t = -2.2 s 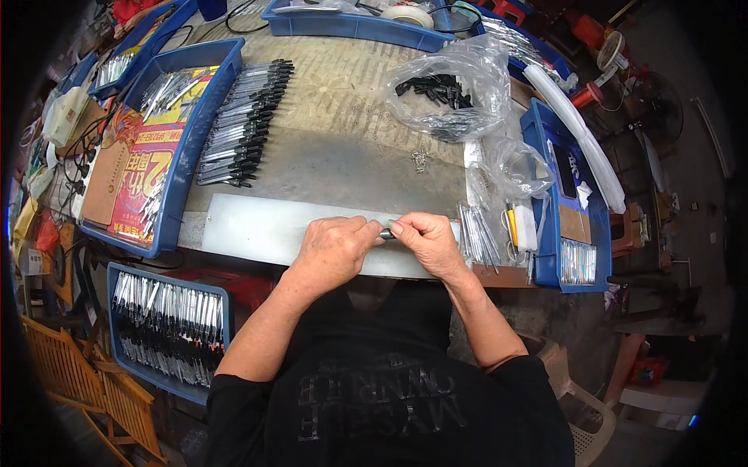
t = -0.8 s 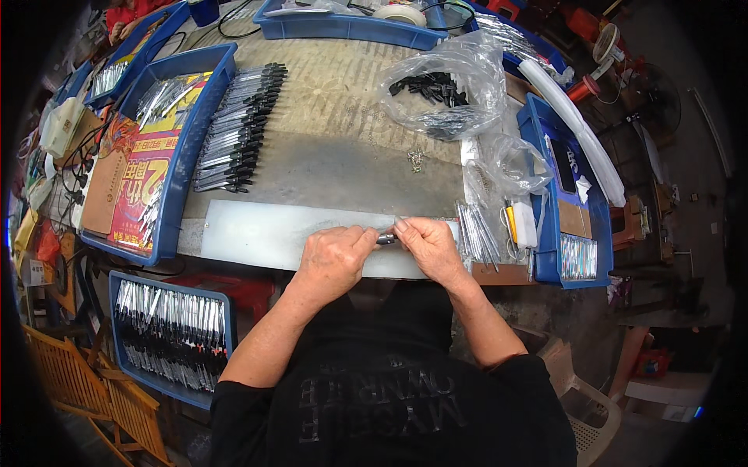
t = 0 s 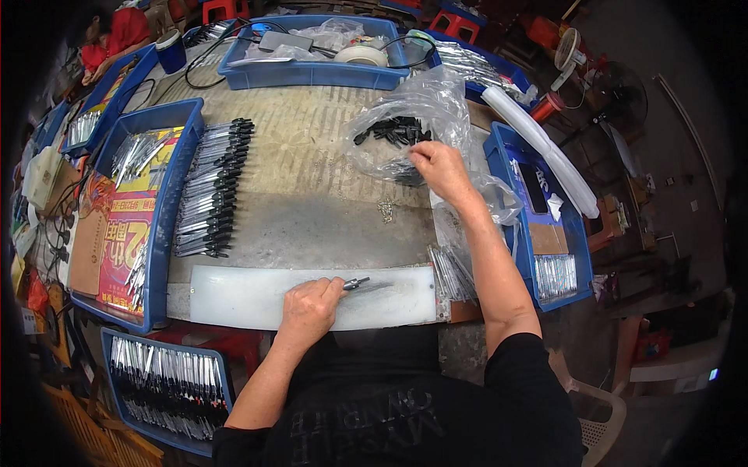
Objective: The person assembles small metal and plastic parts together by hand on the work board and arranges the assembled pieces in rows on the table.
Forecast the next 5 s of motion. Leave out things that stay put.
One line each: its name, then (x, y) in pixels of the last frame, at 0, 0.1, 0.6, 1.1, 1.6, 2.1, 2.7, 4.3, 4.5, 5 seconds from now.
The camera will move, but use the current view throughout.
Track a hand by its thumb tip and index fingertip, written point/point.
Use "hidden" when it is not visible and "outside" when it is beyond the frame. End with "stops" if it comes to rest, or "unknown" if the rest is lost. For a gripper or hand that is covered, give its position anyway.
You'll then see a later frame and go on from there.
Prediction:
right hand: (413, 156)/(412, 154) (407, 175)/(406, 172) (399, 197)/(402, 196) (399, 195)/(401, 197) (383, 238)/(383, 240) (377, 271)/(375, 271) (373, 272)/(373, 271) (368, 273)/(369, 271) (369, 274)/(370, 271) (372, 280)/(373, 275)

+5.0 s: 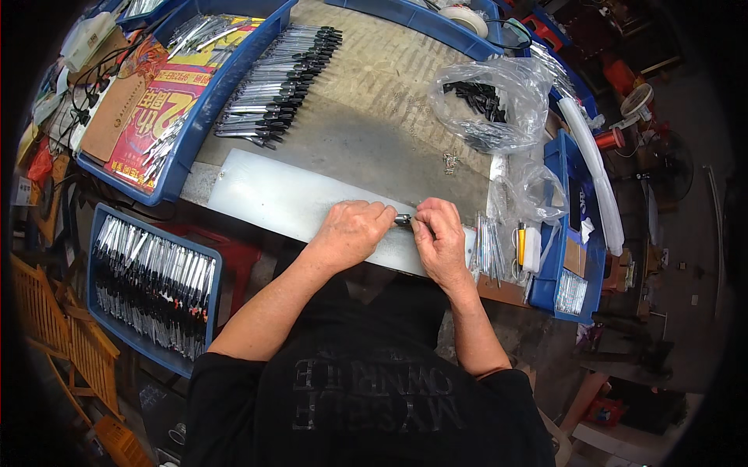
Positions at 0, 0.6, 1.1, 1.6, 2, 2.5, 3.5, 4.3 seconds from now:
clear pen with black grip: (399, 219) (398, 220) (397, 218) (396, 217) (395, 221) (395, 225) (310, 45) hidden
left hand: (385, 222)/(383, 220) (382, 225)/(385, 219) (383, 222)/(380, 220) (388, 223)/(383, 219) (390, 225)/(384, 220) (385, 227)/(386, 222) (303, 53)/(305, 49) outside
right hand: (416, 223)/(420, 218) (412, 226)/(414, 222) (407, 226)/(420, 215) (406, 216)/(405, 210) (404, 218)/(404, 218) (403, 219)/(407, 224) (399, 225)/(399, 214) (398, 221)/(398, 213)

